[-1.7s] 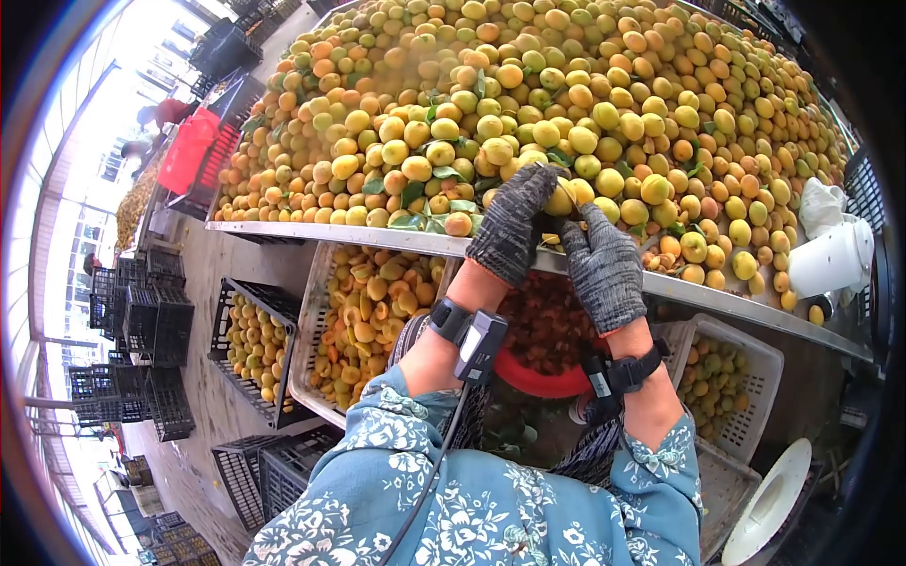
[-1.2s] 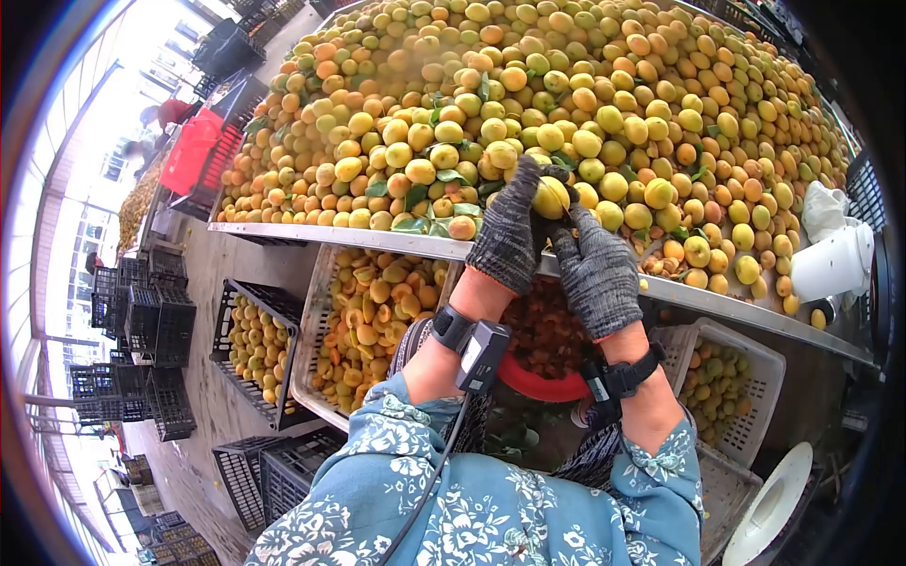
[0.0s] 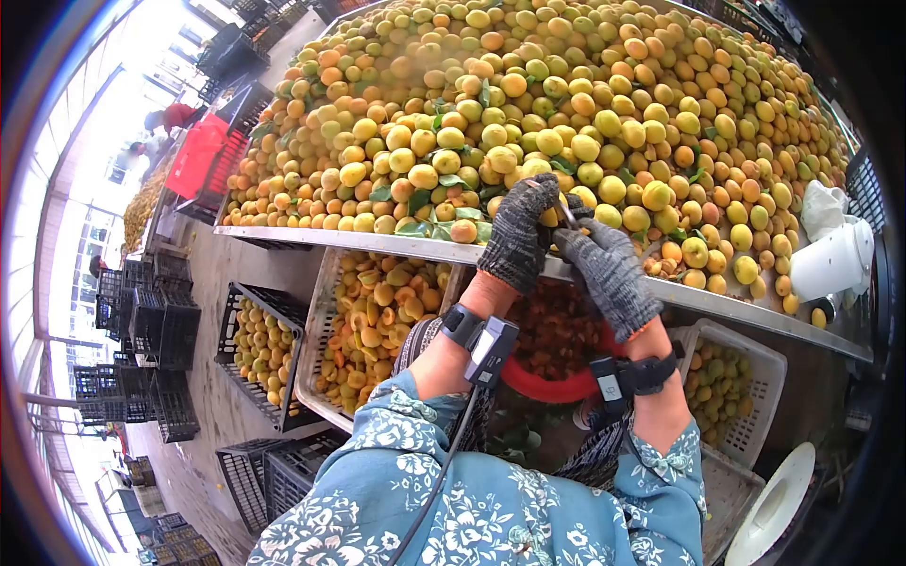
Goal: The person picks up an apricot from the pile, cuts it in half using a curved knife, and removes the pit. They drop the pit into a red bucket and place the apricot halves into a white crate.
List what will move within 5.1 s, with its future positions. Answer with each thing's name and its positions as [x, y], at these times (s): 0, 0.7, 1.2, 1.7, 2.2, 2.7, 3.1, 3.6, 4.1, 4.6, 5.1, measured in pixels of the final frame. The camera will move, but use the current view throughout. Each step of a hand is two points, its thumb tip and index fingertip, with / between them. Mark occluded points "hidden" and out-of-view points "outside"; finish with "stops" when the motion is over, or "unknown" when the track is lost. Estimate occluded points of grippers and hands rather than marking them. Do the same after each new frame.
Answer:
curved knife with red handle: [572, 222] [624, 217] [672, 212] [666, 208] [743, 216] [741, 225] [718, 218] [682, 204] [676, 193] [696, 203] [704, 217]
yellow-green apricot: [553, 209] [586, 232] [624, 218] [599, 219] [623, 266] [631, 272] [628, 273] [613, 273] [611, 282] stops
left hand: [548, 196]/[554, 184] [597, 237]/[597, 209] [589, 229]/[610, 204] [607, 230]/[604, 208] [636, 295]/[642, 253] [647, 311]/[648, 256] [645, 302]/[640, 254] [636, 307]/[636, 256] [618, 310]/[631, 258] [625, 310]/[635, 258] [633, 302]/[633, 259]
right hand: [564, 242]/[562, 238] [590, 226]/[597, 200] [648, 206]/[632, 192] [637, 202]/[634, 200] [721, 197]/[706, 192] [708, 204]/[698, 195] [673, 203]/[677, 193] [645, 196]/[649, 194] [636, 196]/[637, 202] [672, 192]/[660, 214] [686, 199]/[677, 217]

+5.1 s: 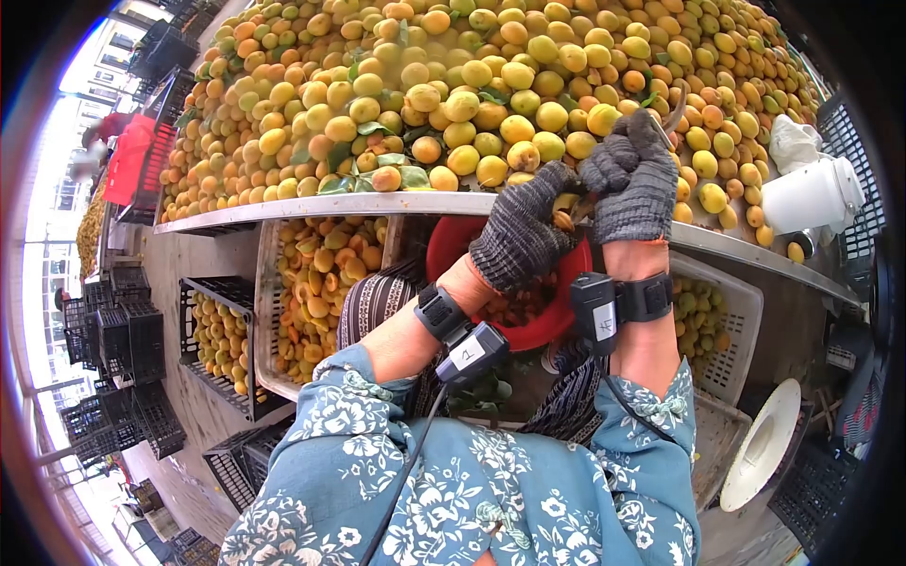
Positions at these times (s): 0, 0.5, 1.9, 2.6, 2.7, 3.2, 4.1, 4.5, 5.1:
curved knife with red handle: [661, 133] [564, 145] [600, 125] [622, 127] [626, 127] [573, 121] [520, 147] [516, 138] [509, 147]
yellow-green apricot: [565, 214] [530, 151] hidden hidden hidden hidden hidden hidden hidden
yellow apricot: hidden hidden hidden hidden [475, 70] [488, 97] [464, 94] [475, 104] [473, 109]
left hand: [584, 234]/[580, 186] [561, 193]/[544, 125] [394, 140]/[385, 127] [493, 117]/[485, 84] [489, 109]/[484, 75] [483, 117]/[489, 74] [478, 113]/[470, 83] [488, 114]/[477, 88] [460, 96]/[479, 95]
right hand: [638, 113]/[627, 134] [540, 158]/[546, 138] [563, 137]/[568, 132] [586, 133]/[592, 135] [587, 131]/[593, 132] [560, 128]/[551, 134] [505, 162]/[512, 146] [500, 150]/[514, 137] [494, 155]/[506, 139]

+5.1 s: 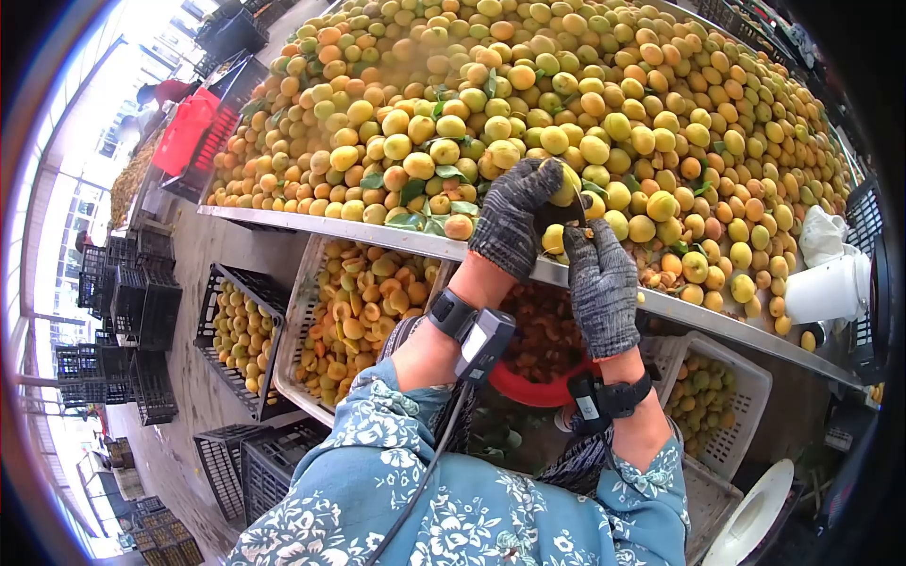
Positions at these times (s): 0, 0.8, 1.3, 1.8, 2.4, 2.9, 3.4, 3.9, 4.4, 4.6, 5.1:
curved knife with red handle: [585, 226] [583, 228] [595, 220] [585, 230] [576, 225] [580, 229] [647, 223] [675, 224] [664, 231] [681, 227] [663, 230]
yellow apricot: [562, 187] [560, 181] [580, 194] [563, 184] [569, 199] [570, 196] [606, 222] [616, 228] [621, 227] [612, 221] [618, 232]
left hand: [555, 173]/[568, 174] [546, 165]/[558, 161] [594, 194]/[594, 183] [553, 188]/[566, 163] [578, 196]/[577, 183] [556, 174]/[572, 177] [607, 222]/[615, 215] [604, 245]/[607, 211] [604, 218]/[614, 227] [612, 225]/[618, 218] [624, 255]/[632, 227]
right hand: [572, 233]/[581, 217] [569, 235]/[583, 219] [579, 227]/[584, 218] [571, 240]/[578, 225] [568, 241]/[583, 226] [570, 241]/[572, 226] [612, 238]/[615, 208] [638, 246]/[635, 209] [627, 249]/[628, 204] [639, 242]/[640, 208] [629, 236]/[632, 214]

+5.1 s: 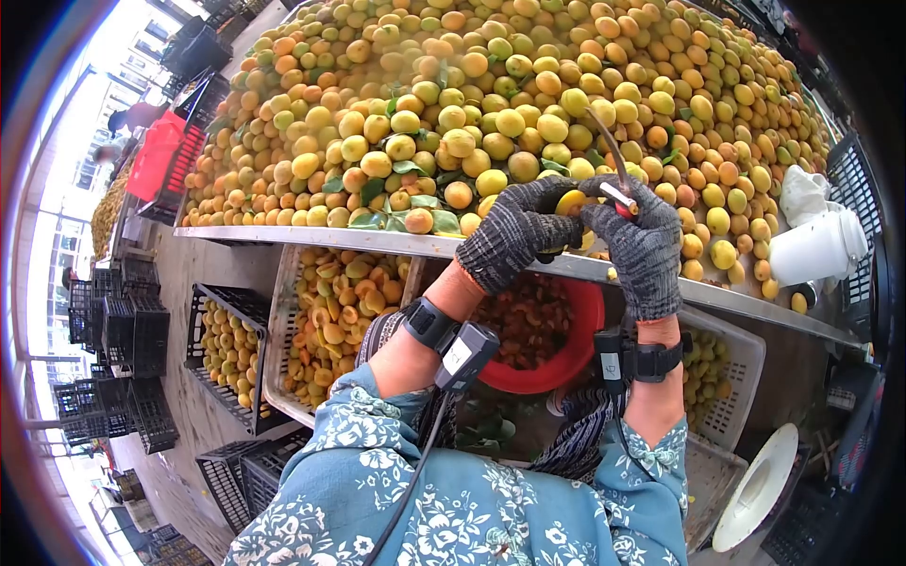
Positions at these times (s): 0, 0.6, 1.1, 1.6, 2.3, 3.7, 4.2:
curved knife with red handle: [623, 200] [622, 198] [693, 185] [729, 188] [713, 187] [713, 198] [737, 209]
yellow apricot: [575, 207] [567, 203] [560, 201] [608, 240] [604, 241] [598, 246] [602, 254]
left hand: [583, 230]/[591, 201] [572, 216]/[571, 194] [569, 220]/[574, 187] [615, 280]/[618, 221] [621, 282]/[611, 222] [601, 284]/[611, 240] [593, 273]/[601, 241]
right hand: [587, 209]/[589, 187] [596, 197]/[598, 197] [659, 177]/[649, 183] [708, 165]/[691, 173] [665, 166]/[664, 163] [682, 175]/[672, 178] [719, 186]/[701, 191]

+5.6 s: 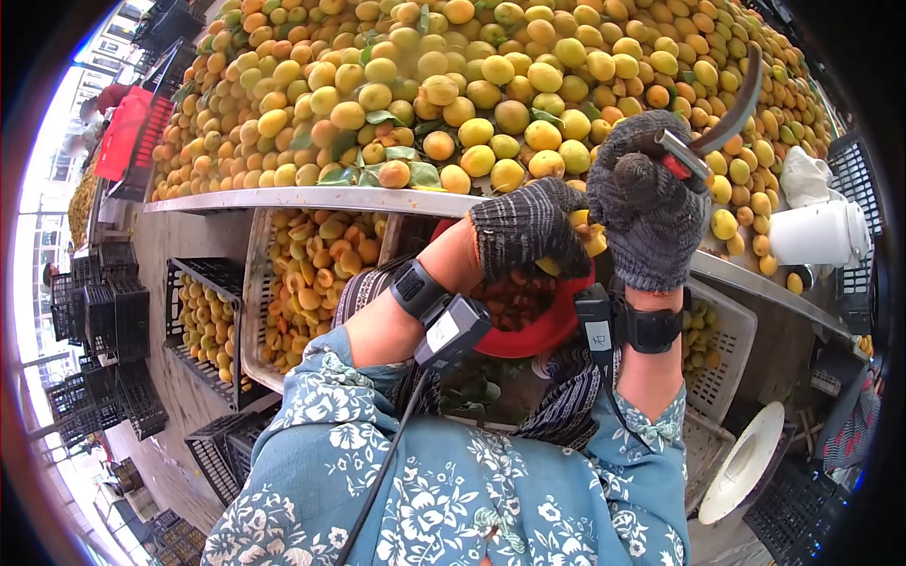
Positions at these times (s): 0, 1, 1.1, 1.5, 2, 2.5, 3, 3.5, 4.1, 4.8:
curved knife with red handle: [685, 156] [748, 174] [747, 175] [718, 177] [682, 150] [732, 163] [725, 173] [699, 158] [707, 140] [714, 143]
yellow apricot: [586, 231] [603, 208] [602, 209] [599, 213] [587, 209] [595, 198] [602, 209] [593, 210] stops
left hand: [585, 275]/[590, 224] [603, 247]/[607, 210] [601, 258]/[608, 219] [594, 259]/[611, 235] [571, 251]/[587, 233] [596, 231]/[601, 205] [610, 238]/[609, 212] [610, 245]/[613, 219] [596, 245]/[599, 212] [607, 234]/[616, 219]
right hand: [623, 159]/[630, 125] [712, 138]/[695, 134] [708, 137]/[693, 133] [651, 145]/[660, 135] [620, 128]/[627, 120] [681, 132]/[677, 125] [665, 136]/[668, 132] [638, 132]/[648, 120] [692, 125]/[671, 130] [680, 118]/[664, 131]

